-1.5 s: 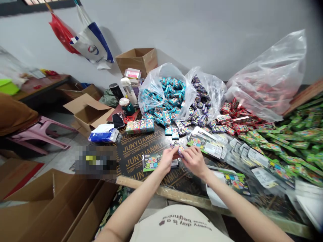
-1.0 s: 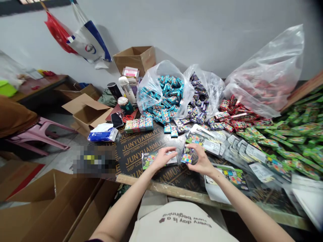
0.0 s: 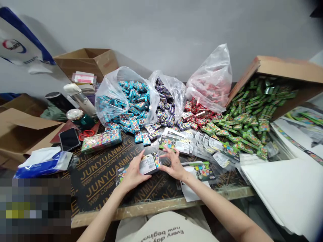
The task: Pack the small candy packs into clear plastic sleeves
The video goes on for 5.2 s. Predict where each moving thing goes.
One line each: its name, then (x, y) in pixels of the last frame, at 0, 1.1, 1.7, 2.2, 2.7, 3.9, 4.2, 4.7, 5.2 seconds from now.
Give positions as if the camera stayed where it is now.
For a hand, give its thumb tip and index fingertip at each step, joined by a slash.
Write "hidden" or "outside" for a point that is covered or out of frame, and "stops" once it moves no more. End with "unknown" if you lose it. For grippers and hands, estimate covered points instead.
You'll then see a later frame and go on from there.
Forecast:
clear printed plastic sleeve: (138, 169) (128, 182) (133, 182) (141, 175) (146, 176) (143, 180) (145, 176) (162, 179) (163, 184)
red candy pack: hidden (165, 154) (163, 164) (161, 166) hidden hidden hidden hidden hidden
green candy pack: hidden hidden hidden hidden hidden (170, 164) (168, 169) (160, 155) hidden
left hand: (150, 175)/(145, 151) (163, 154)/(168, 158) (150, 192)/(148, 161) (153, 182)/(148, 156) (157, 179)/(156, 159) (161, 171)/(157, 159) (157, 187)/(154, 158) (156, 162)/(156, 157) (158, 161)/(159, 157)
right hand: (158, 172)/(162, 148) (170, 154)/(166, 142) (165, 174)/(163, 156) (162, 175)/(165, 151) (214, 136)/(222, 130) (171, 172)/(168, 157) (171, 179)/(168, 160) (167, 149)/(173, 141) (169, 159)/(168, 153)

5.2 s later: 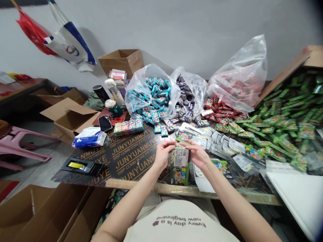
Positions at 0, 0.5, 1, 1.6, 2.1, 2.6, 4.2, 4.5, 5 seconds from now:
clear printed plastic sleeve: (180, 165) (186, 168) (189, 167) (184, 164) (180, 157) stops
flat printed plastic sleeve: (213, 169) (213, 169) (213, 169) (210, 169) (210, 168) hidden (242, 156) (244, 160) (244, 160)
white sticker sheet: (206, 184) (206, 184) (206, 184) (206, 184) (206, 184) (211, 173) (204, 158) (205, 159) (208, 156)
left hand: (177, 146)/(177, 144) (181, 147)/(181, 147) (183, 152)/(187, 152) (178, 147)/(181, 147) (198, 165)/(199, 151) (202, 173)/(202, 174) (195, 170)/(201, 170) (195, 169)/(194, 154) (203, 164)/(200, 157)
right hand: (186, 148)/(185, 142) (188, 147)/(187, 146) (209, 149)/(206, 149) (210, 163)/(208, 159) (209, 167)/(208, 157) (220, 177)/(214, 176) (257, 155)/(254, 153) (222, 165)/(224, 158) (217, 164)/(214, 159)

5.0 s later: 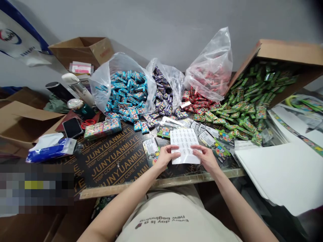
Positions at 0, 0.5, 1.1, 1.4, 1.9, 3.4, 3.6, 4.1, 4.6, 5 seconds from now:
clear printed plastic sleeve: (152, 152) (152, 152) (152, 152) (152, 152) (152, 152) (152, 152) (149, 157) (149, 158) (143, 160) (145, 159)
flat printed plastic sleeve: (214, 145) (214, 145) (214, 145) (214, 145) (207, 145) (190, 159) stops
white sticker sheet: (185, 146) (181, 151) (182, 167) (183, 163) (180, 160) (174, 171) stops
left hand: (181, 155)/(179, 148) (175, 147)/(173, 146) (178, 154)/(177, 155) (176, 153)/(176, 153) (173, 150)/(173, 150) (168, 144)/(169, 143) (153, 140)/(152, 137) (153, 142)/(155, 139) (155, 142)/(155, 141) (156, 143)/(157, 141)
right hand: (193, 152)/(192, 148) (191, 147)/(192, 147) (186, 153)/(187, 154) (191, 146)/(192, 139) (208, 140)/(206, 138) (178, 149)/(174, 141) (176, 150)/(172, 140) (176, 149)/(172, 137) (176, 149)/(171, 143) (176, 150)/(172, 141)

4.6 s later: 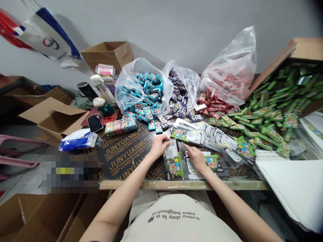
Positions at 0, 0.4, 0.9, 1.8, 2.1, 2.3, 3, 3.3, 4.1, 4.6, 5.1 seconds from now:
clear printed plastic sleeve: (173, 159) (174, 159) (175, 160) (172, 166) (171, 166) (171, 165) (175, 143) (168, 166) stops
left hand: (170, 143)/(170, 142) (171, 143)/(172, 142) (171, 143)/(172, 142) (170, 146)/(173, 145) (175, 145)/(173, 146) (176, 146)/(173, 144) (165, 154)/(162, 146) (173, 146)/(174, 142) (172, 150)/(172, 150) (170, 149)/(172, 149) (175, 150)/(169, 151)
right hand: (189, 152)/(185, 145) (190, 153)/(186, 143) (192, 154)/(187, 146) (173, 143)/(165, 129) (172, 143)/(164, 129) (173, 142)/(169, 126) (189, 139)/(197, 127) (179, 149)/(183, 131) (181, 147)/(181, 135) (176, 141)/(178, 142) (174, 147)/(175, 147)

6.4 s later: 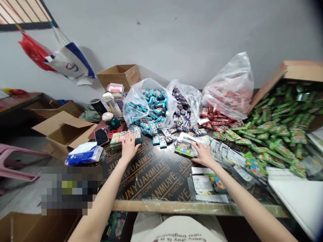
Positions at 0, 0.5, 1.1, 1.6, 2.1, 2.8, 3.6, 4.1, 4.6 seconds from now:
clear printed plastic sleeve: (191, 147) (192, 144) (178, 180) (179, 180) (176, 172) (189, 176) (184, 181) (184, 182) (168, 171)
left hand: (139, 142)/(137, 133) (174, 155)/(168, 145) (186, 174)/(187, 158) (182, 166)/(182, 164) (175, 157)/(173, 161) (184, 167)/(185, 164) (182, 168)/(182, 165) (182, 171)/(185, 170) (154, 155)/(154, 153)
right hand: (194, 158)/(193, 143) (185, 153)/(179, 146) (185, 169)/(188, 166) (186, 161)/(185, 151) (180, 176)/(176, 169) (197, 155)/(189, 154) (192, 167)/(188, 163) (192, 168)/(189, 166) (184, 154)/(186, 148)

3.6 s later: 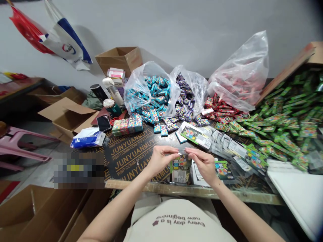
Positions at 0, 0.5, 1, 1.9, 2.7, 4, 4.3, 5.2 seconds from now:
clear printed plastic sleeve: (181, 168) (181, 169) (166, 158) (153, 160) (157, 160) (159, 160) (157, 155) (153, 159)
blue candy pack: hidden hidden hidden (180, 152) (188, 155) (179, 160) hidden hidden
left hand: (180, 156)/(181, 153) (179, 159)/(183, 158) (153, 143)/(152, 141) (180, 152)/(181, 156) (174, 170)/(174, 150) (168, 171)/(168, 146) (166, 165)/(163, 142) (174, 148)/(175, 152)
right hand: (190, 155)/(187, 152) (190, 157)/(187, 154) (183, 143)/(186, 138) (182, 147)/(183, 139) (186, 162)/(189, 146) (182, 168)/(179, 148) (177, 151)/(177, 139) (179, 166)/(175, 146)

